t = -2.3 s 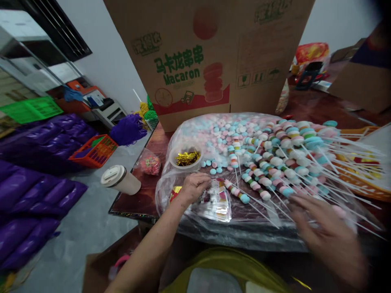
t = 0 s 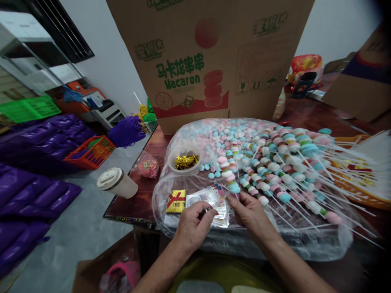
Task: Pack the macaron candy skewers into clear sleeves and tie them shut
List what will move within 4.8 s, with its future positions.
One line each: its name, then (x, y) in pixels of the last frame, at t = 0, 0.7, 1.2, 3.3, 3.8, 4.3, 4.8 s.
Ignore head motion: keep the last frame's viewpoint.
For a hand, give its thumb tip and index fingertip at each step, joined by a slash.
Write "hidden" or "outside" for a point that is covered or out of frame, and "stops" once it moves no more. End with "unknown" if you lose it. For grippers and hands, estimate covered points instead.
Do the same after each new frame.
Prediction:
pastel macaron skewer with pink tip: (229, 175) (247, 175) hidden (274, 181) (259, 182) (255, 217) (244, 222)
clear printed sleeve: (214, 200) (218, 196) (216, 196) (232, 204) (217, 200) (219, 203) (224, 213)
left hand: (213, 210)/(213, 212) (205, 198)/(206, 206) (202, 197)/(204, 203) (218, 201)/(218, 209) (206, 202)/(207, 208) (204, 199)/(206, 203) (234, 237)/(228, 210)
right hand: (227, 197)/(229, 203) (260, 201)/(257, 203) unknown

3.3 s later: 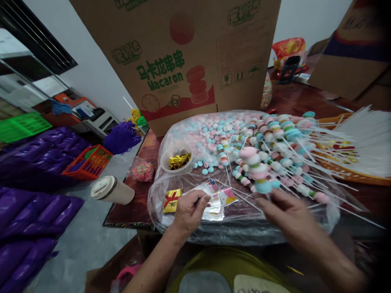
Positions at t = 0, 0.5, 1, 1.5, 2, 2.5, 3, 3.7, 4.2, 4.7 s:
pastel macaron skewer with pink tip: (257, 171) (245, 174) (243, 209) (233, 214) (223, 219) (222, 208) (222, 215) (215, 206) (215, 219) (218, 211)
clear printed sleeve: (220, 199) (207, 196) (208, 199) (216, 208) (213, 223) (210, 210) (206, 219) (207, 206) (206, 221) (205, 215)
left hand: (207, 198)/(208, 205) (196, 199)/(199, 206) (193, 197)/(197, 201) (225, 230)/(219, 205) (240, 246)/(238, 220) (209, 228)/(214, 207) (216, 250)/(212, 234) (216, 218)/(203, 213) (229, 244)/(219, 228) (216, 233)/(211, 220)
right hand: (256, 199)/(256, 203) (257, 200)/(256, 200) (277, 221)/(262, 213) unknown

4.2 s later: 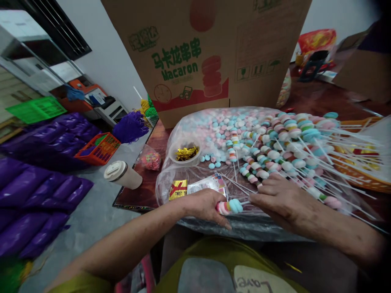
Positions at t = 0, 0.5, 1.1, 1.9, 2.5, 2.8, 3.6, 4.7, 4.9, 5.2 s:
pastel macaron skewer with pink tip: (221, 208) (225, 202) (231, 205) (234, 197) (234, 217) (238, 210) (244, 198) (240, 202) (239, 210) (232, 207)
clear printed sleeve: (213, 210) (212, 204) (215, 200) (218, 195) (221, 219) (227, 210) (230, 196) (223, 205) (224, 216) (223, 212)
left hand: (234, 233)/(224, 217) (222, 221)/(217, 210) (238, 225)/(242, 186) (223, 200)/(218, 196) (248, 246)/(245, 227) (242, 232)/(249, 207) (235, 210)/(230, 202) (237, 229)/(234, 215) (245, 234)/(240, 226) (253, 230)/(242, 216)
right hand: (258, 200)/(254, 206) (265, 194)/(258, 197) (259, 203)/(255, 207) (268, 206)/(262, 206) (274, 209)/(263, 211) (276, 211)/(274, 216) (291, 203)/(281, 207) (285, 196)/(275, 197) (281, 198)/(270, 200) (258, 200)/(257, 206)

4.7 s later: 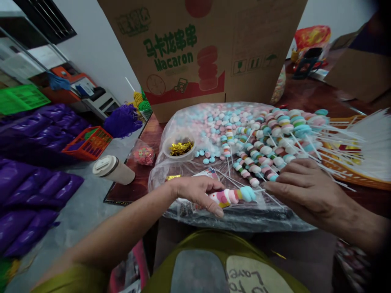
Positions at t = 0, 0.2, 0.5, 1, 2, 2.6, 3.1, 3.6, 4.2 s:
pastel macaron skewer with pink tip: (232, 197) (231, 204) (225, 202) (211, 208) (192, 208) (180, 206) (162, 194) (157, 192) (169, 187)
clear printed sleeve: (215, 199) (216, 210) (215, 207) (211, 208) (192, 208) (180, 206) (162, 194) (157, 192) (169, 187)
gold twist tie: hidden hidden hidden hidden hidden hidden hidden (184, 144) (173, 170)
left hand: (228, 223)/(226, 209) (236, 227)/(231, 220) (243, 223)/(233, 210) (231, 198)/(229, 207) (204, 201)/(208, 203) (188, 209)/(185, 214) (168, 186)/(172, 190) (157, 175)/(164, 181) (167, 166)/(174, 168)
right hand: (276, 190)/(266, 191) (272, 192)/(261, 194) (249, 194)/(248, 200) (246, 196)/(226, 183) (197, 191)/(201, 199) (195, 203)/(192, 204) (174, 148)/(178, 149) (180, 144)/(182, 141) (171, 173)/(178, 176)

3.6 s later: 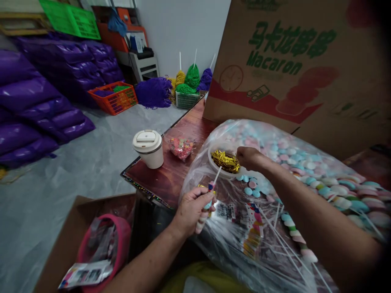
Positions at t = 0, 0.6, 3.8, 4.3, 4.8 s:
pastel macaron skewer with pink tip: (205, 212) (235, 221) hidden hidden hidden
clear printed sleeve: (205, 212) (235, 221) hidden hidden hidden
gold twist tie: (236, 158) (247, 202) hidden hidden hidden
clear printed sleeve: hidden hidden (250, 216) (253, 211) (279, 228)
left hand: (214, 191)/(214, 199) (247, 196)/(246, 198) (251, 214)/(245, 206) (248, 209)/(243, 205) (286, 242)/(271, 222)
right hand: (233, 156)/(234, 154) (249, 208)/(245, 209) (325, 262)/(318, 254) (298, 225)/(290, 220) (284, 229)/(284, 234)

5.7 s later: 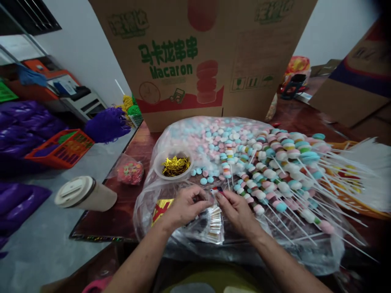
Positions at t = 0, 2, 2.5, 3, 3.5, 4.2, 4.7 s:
clear printed sleeve: (209, 197) (193, 213) (198, 217) (197, 234) (200, 255) (208, 237) (198, 238)
pastel macaron skewer with blue ends: hidden (236, 214) (222, 216) (216, 226) (222, 248) (213, 234) (198, 240)
left hand: (210, 201)/(207, 203) (188, 212)/(192, 204) (212, 236)/(209, 211) (218, 236)/(214, 195) outside/(208, 277) (229, 256)/(219, 235) (226, 242)/(225, 202)
right hand: (217, 194)/(222, 208) (268, 205)/(256, 200) (254, 219)/(248, 223) (241, 224)/(241, 231) (267, 247)/(247, 244) (242, 235)/(237, 241) (228, 225)/(228, 230)

